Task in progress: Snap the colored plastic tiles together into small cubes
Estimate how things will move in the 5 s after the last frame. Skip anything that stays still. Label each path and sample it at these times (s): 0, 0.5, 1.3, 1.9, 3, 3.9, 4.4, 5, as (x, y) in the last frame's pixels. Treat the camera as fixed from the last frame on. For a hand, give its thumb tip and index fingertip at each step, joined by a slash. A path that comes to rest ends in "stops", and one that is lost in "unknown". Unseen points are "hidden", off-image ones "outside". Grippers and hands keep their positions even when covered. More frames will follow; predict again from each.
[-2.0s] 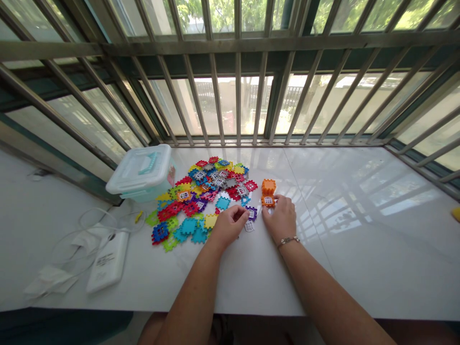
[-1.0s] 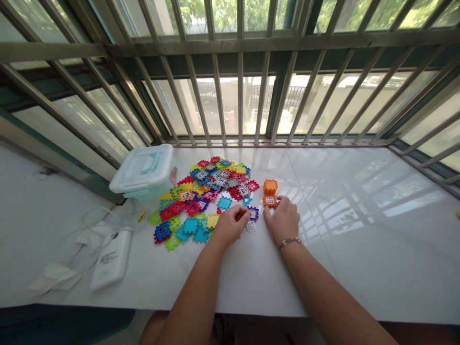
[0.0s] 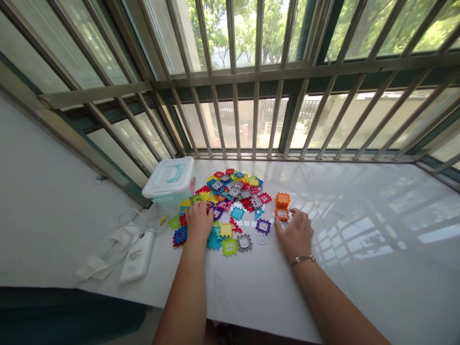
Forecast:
orange tile with white center: (205, 204) (205, 205) (266, 229) (265, 227) (265, 224) (265, 223) (269, 219) (282, 214)
left hand: (211, 209)/(210, 205) (210, 205)/(208, 202) (267, 236)/(271, 225) (262, 223)/(257, 214) (264, 226)/(257, 218) (264, 224)/(256, 218) (262, 222)/(257, 216) (261, 221)/(258, 219)
right hand: (279, 218)/(290, 211) (280, 217)/(289, 211) (273, 224)/(276, 216) (271, 226)/(273, 219) (262, 232)/(269, 219) (261, 230)/(269, 219) (265, 227)/(274, 217) (276, 217)/(288, 211)

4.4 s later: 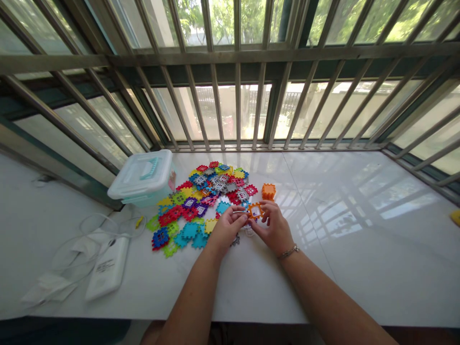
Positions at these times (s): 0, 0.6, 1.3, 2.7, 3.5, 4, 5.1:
orange tile with white center: (255, 212) (268, 205) stops
left hand: (248, 215)/(243, 210) (247, 214)/(244, 212) (248, 214)/(245, 213) (247, 215)/(245, 214) (243, 213)/(241, 212) (224, 209)/(216, 199) (207, 189)/(206, 182)
right hand: (252, 220)/(261, 209) (263, 208)/(274, 202) stops

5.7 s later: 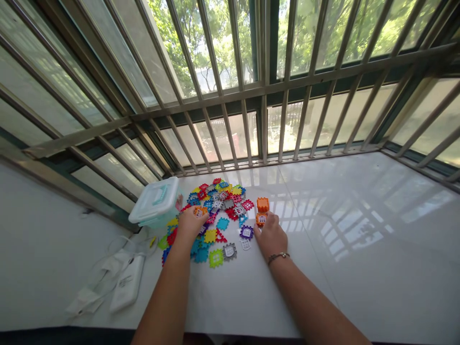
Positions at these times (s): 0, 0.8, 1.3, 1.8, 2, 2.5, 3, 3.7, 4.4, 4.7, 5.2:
orange tile with white center: (201, 211) (233, 228) (229, 224) (238, 230) (240, 226) (248, 226) (245, 228) (245, 227) (252, 222) (260, 220) (261, 221)
left hand: (208, 214)/(203, 209) (242, 229)/(240, 221) (233, 223)/(232, 219) (246, 235)/(244, 223) (244, 230)/(245, 225) (236, 222)/(232, 214) (244, 226)/(243, 231) (241, 225)/(241, 232) (242, 223)/(246, 227) stops
right hand: (258, 224)/(266, 214) (258, 226)/(267, 215) (243, 239)/(245, 237) (247, 229)/(247, 222) (248, 229)/(247, 224) (250, 225)/(255, 220) (247, 228)/(251, 221) (242, 237)/(246, 222) (249, 229)/(257, 217) (255, 223)/(265, 215) (258, 225)/(266, 215)

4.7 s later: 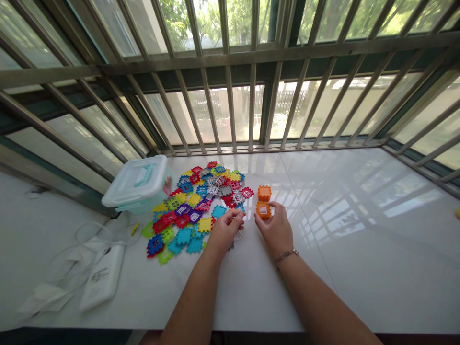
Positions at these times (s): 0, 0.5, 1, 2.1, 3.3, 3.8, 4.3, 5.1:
orange tile with white center: hidden hidden hidden (245, 217) (246, 215) (247, 214) (248, 215) (264, 210)
right hand: (257, 213)/(268, 204) (260, 215)/(268, 205) (260, 214)/(267, 205) (249, 223)/(253, 216) (255, 221)/(256, 214) (244, 228)/(252, 215) (246, 225)/(253, 215) (260, 214)/(269, 207)

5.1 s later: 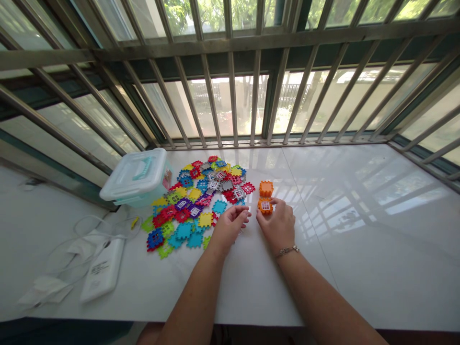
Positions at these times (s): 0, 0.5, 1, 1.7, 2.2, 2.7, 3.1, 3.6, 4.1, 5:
left hand: (250, 210)/(249, 210) (251, 210)/(249, 211) (251, 210)/(248, 211) (251, 211)/(248, 212) (250, 211)/(248, 212) (248, 210)/(247, 211) (246, 211)/(245, 212) (227, 208)/(227, 210) (198, 224)/(195, 216) (205, 224)/(205, 216)
right hand: (261, 210)/(271, 203) (261, 210)/(270, 202) (260, 210)/(269, 201) (259, 211)/(272, 199) (259, 212)/(272, 199) (258, 211)/(273, 197) (257, 226)/(271, 205) (335, 293)/(338, 272) (341, 297)/(336, 284) (342, 299)/(336, 286)

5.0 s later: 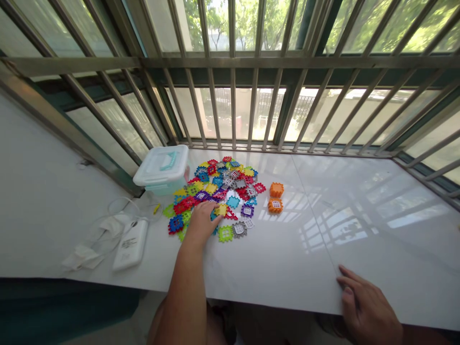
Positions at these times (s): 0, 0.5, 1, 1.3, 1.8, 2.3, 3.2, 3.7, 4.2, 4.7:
red lattice tile: (189, 202) (189, 202) (189, 204) (188, 206) (188, 208) (185, 202) (254, 204) (253, 206) (254, 208) (262, 213)
red plastic tile: (180, 207) (180, 207) hidden hidden hidden (181, 205) (250, 227) stops
left hand: (221, 215)/(220, 208) (219, 212)/(221, 212) (195, 207)/(195, 199) (190, 211)/(191, 203) (190, 208)/(190, 205) (183, 202)/(184, 197) (250, 204)/(248, 211) (251, 205)/(248, 211) (252, 207)/(249, 213) (262, 212)/(256, 218)
right hand: (344, 291)/(339, 280) (344, 292)/(338, 280) (344, 293)/(338, 280) (344, 294)/(338, 280) (344, 292)/(338, 280) (344, 292)/(338, 280) (344, 292)/(338, 280) (344, 292)/(338, 280) (345, 293)/(339, 281) (296, 253)/(295, 250)

